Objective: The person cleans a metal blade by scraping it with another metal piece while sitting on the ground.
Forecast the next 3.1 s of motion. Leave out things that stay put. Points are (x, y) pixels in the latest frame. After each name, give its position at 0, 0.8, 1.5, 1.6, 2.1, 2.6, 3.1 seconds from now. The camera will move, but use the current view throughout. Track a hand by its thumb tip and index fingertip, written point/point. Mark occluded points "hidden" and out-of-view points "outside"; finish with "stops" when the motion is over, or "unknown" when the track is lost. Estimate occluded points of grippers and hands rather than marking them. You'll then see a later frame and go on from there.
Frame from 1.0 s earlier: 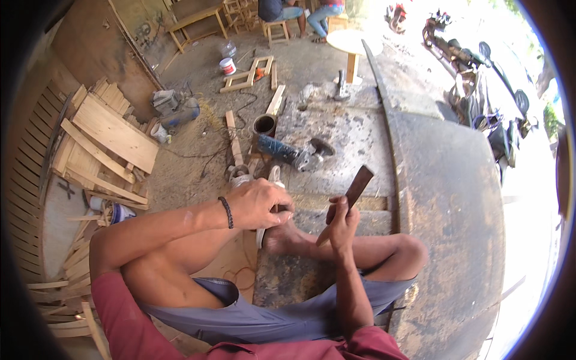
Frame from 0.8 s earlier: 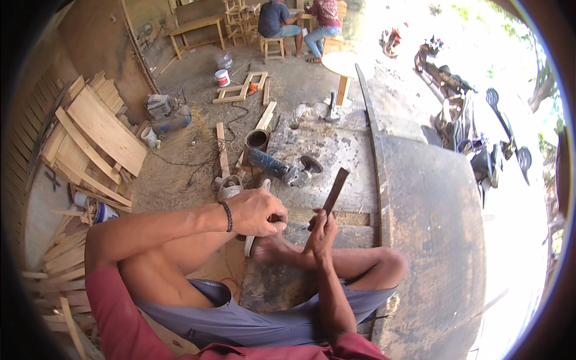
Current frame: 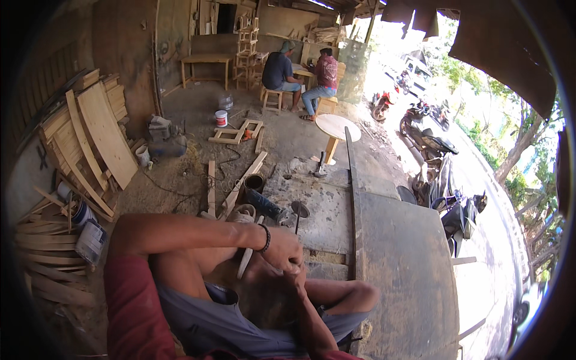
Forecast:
metal blade with wooden handle: (297, 225) (316, 233) (309, 228) (314, 224) (317, 231) (301, 233) (271, 234)
left hand: (296, 272)/(288, 266) (270, 275)/(266, 267) (272, 274)/(269, 268) (271, 274)/(267, 267) (268, 242)/(269, 234) (176, 250)/(179, 252) (185, 337)/(200, 338)
right hand: (284, 262)/(294, 253) (303, 250)/(309, 247) (300, 248)/(308, 242) (299, 247)/(307, 242) (301, 251)/(313, 246) (285, 267)/(289, 256) (262, 311)/(260, 302)

